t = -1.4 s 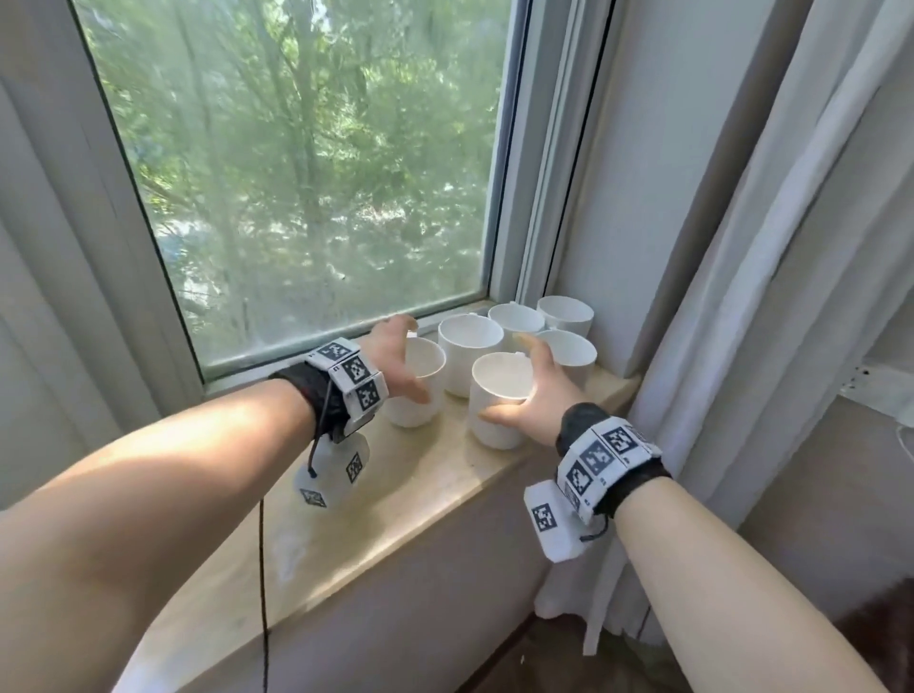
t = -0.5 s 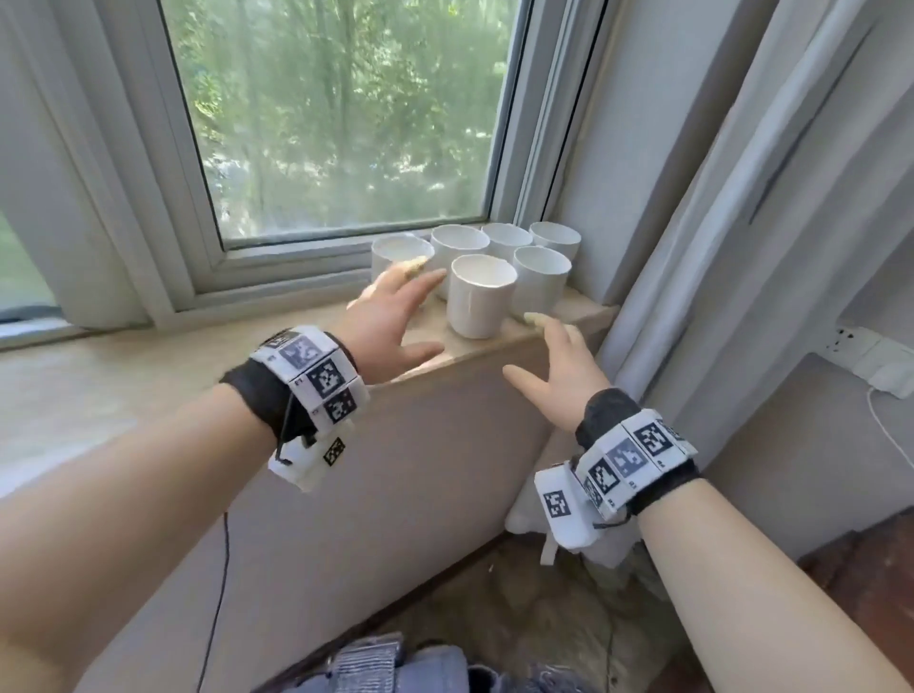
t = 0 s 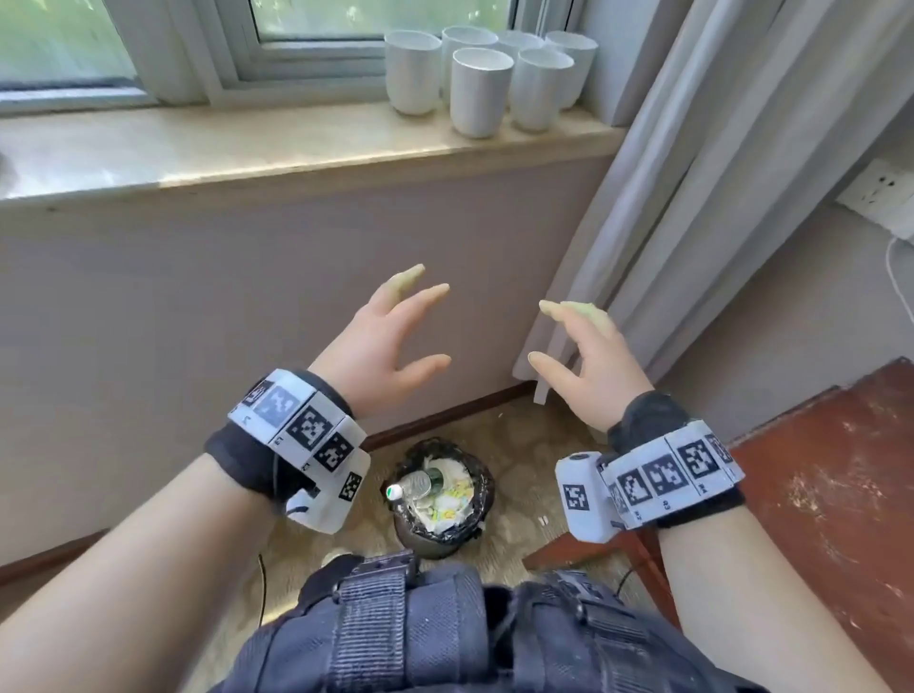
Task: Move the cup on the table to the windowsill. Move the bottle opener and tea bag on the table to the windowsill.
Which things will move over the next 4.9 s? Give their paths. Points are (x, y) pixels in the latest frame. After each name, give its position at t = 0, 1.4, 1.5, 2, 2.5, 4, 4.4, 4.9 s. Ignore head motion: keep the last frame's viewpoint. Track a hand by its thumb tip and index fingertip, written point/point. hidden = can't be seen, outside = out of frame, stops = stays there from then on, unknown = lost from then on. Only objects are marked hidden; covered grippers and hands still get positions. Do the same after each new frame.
bottle opener with yellow handle: hidden outside outside outside outside outside (629, 613) (357, 314)
clear holder with green tea bags: hidden outside outside outside outside outside outside (535, 339)
left hand: (446, 353)/(448, 281) outside outside outside outside outside (645, 682)/(627, 602) (368, 330)/(361, 312)
right hand: (533, 347)/(534, 304) outside outside outside outside outside outside (519, 388)/(564, 262)

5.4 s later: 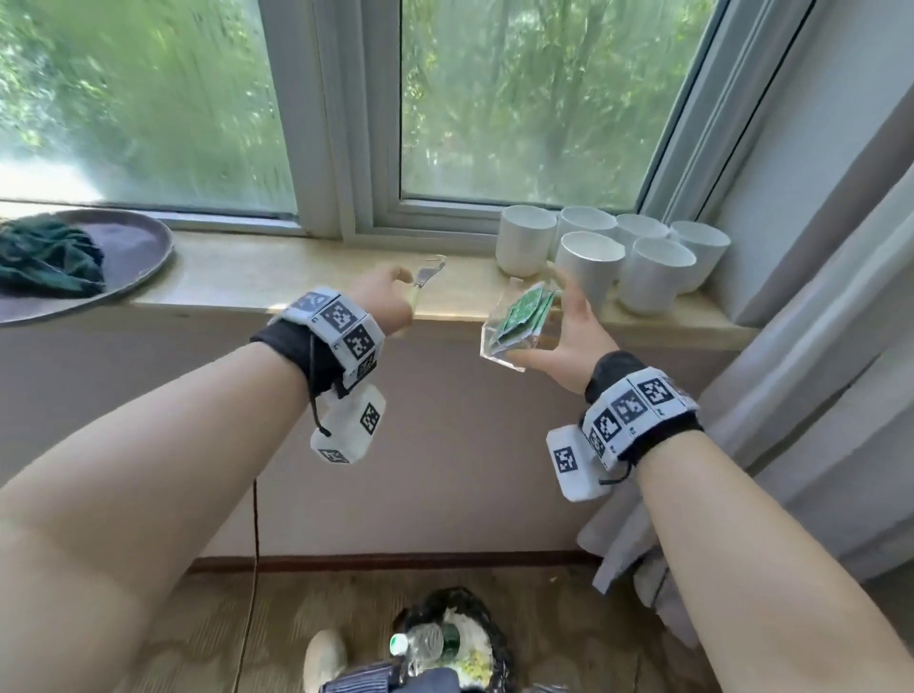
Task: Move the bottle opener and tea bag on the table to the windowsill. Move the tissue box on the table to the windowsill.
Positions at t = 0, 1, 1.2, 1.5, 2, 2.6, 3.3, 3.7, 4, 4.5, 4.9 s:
bottle opener with yellow handle: (420, 281) (434, 270) (439, 270) (438, 275) stops
clear holder with green tea bags: (520, 321) (476, 263) stops
left hand: (405, 315)/(412, 280) (432, 293)/(431, 263) (439, 290)/(442, 257) (441, 291)/(443, 271) (435, 280)/(430, 244) (453, 451)/(462, 392) outside unknown
right hand: (504, 353)/(548, 265) (475, 281)/(488, 234) (479, 278)/(490, 234) (477, 275)/(489, 236) (475, 290)/(494, 245) (514, 435)/(519, 392) unknown

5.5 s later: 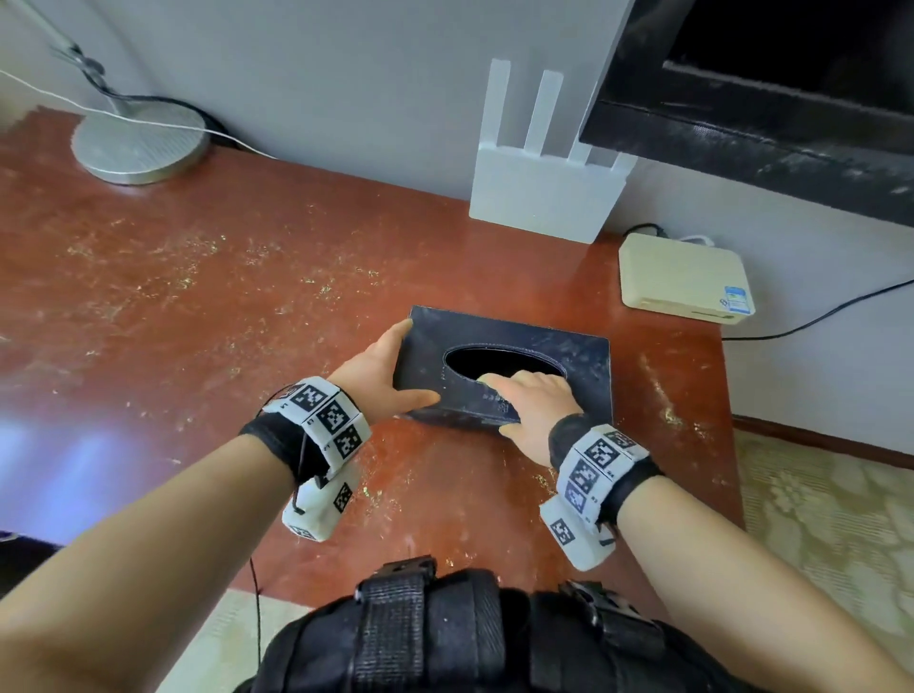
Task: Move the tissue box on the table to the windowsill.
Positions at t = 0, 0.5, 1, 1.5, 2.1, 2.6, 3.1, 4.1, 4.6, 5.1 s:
dark blue tissue box: (507, 370) (502, 378) (489, 352) (180, 454) hidden hidden hidden hidden hidden hidden
left hand: (435, 393)/(409, 317) (431, 419)/(392, 333) (407, 411)/(370, 309) (85, 597)/outside unknown
right hand: (498, 415)/(477, 365) (551, 447)/(609, 364) (554, 427)/(622, 349) (322, 508)/(379, 358) outside unknown

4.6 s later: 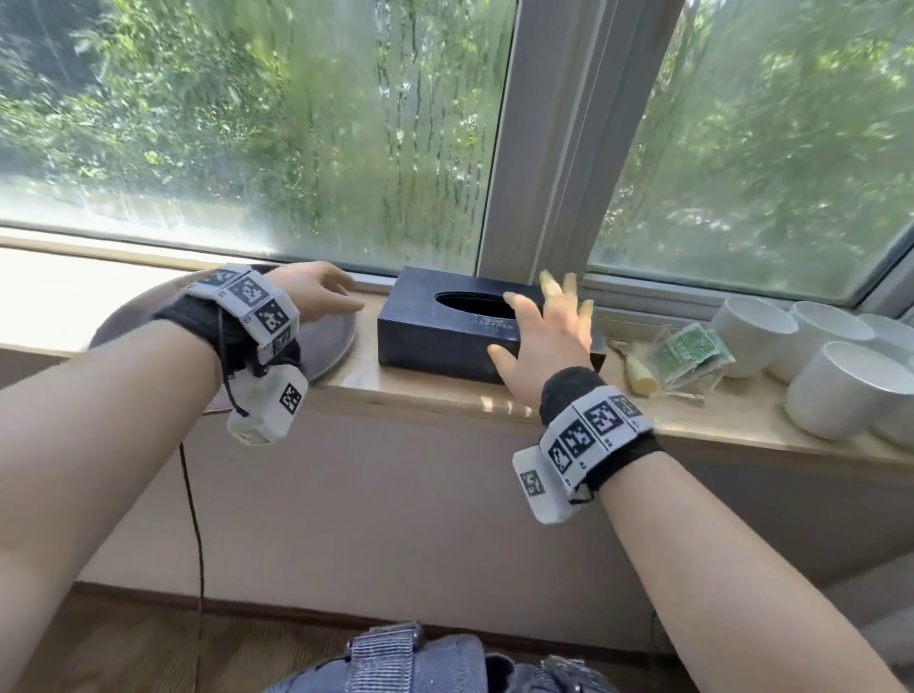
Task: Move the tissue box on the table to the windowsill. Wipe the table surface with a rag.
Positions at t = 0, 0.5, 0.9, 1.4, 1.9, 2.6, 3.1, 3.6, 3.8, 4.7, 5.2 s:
dark green rag: (253, 338) (261, 345) (290, 261) (513, 461) outside hidden hidden hidden outside outside outside
left hand: (374, 312)/(363, 297) (255, 337)/(248, 324) (273, 211)/(284, 200) (434, 384)/(406, 387) outside unknown
right hand: (493, 342)/(506, 289) (389, 332)/(393, 295) (352, 308)/(386, 240) (597, 386)/(558, 360) outside unknown

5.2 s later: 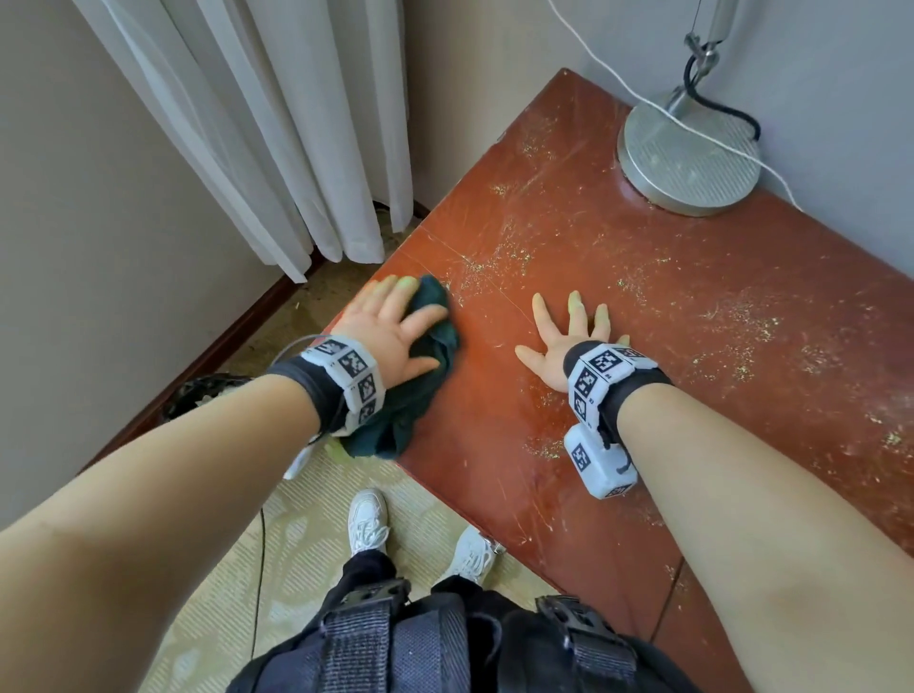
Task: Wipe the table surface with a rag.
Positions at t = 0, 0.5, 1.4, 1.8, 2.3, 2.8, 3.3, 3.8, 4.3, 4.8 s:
dark green rag: (404, 372) (459, 350) (467, 211) (509, 254) (485, 238) (530, 152) (584, 240) (511, 82) (604, 126) (579, 82)
left hand: (438, 358)/(444, 301) (482, 371)/(490, 282) (475, 268)/(484, 227) (472, 285)/(505, 243) (477, 278)/(499, 242) (527, 178)/(561, 143) (550, 252)/(596, 243) (497, 86)/(493, 70) (592, 132)/(615, 114) (561, 80)/(578, 51)
right hand: (516, 344)/(537, 297) (546, 328)/(552, 281) (571, 261)/(588, 229) (574, 267)/(586, 225) (575, 259)/(589, 216) (580, 259)/(602, 214) (636, 229)/(648, 207) (634, 221)/(649, 210) stops

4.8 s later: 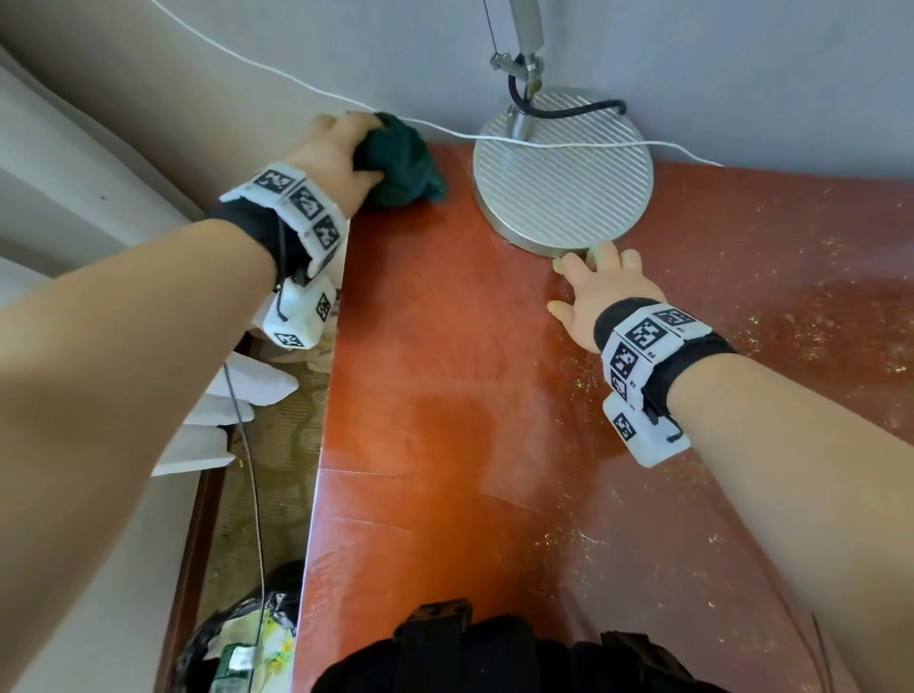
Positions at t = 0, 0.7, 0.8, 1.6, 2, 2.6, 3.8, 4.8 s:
dark green rag: (396, 161) (410, 277) (412, 354) (546, 339) (688, 272) (573, 308) (541, 408) (633, 414)
left hand: (372, 175)/(371, 125) (418, 320)/(429, 269) (417, 394)/(435, 336) (426, 397)/(405, 328) (487, 403)/(439, 314) (488, 404)/(439, 312) (479, 447)/(437, 315) (474, 448)/(439, 317)
right hand: (551, 297)/(559, 265) (551, 299)/(557, 265) (549, 306)/(550, 269) (559, 368)/(525, 326) (687, 285)/(716, 233) (555, 332)/(538, 274) (574, 403)/(533, 386) (687, 406)/(635, 386)

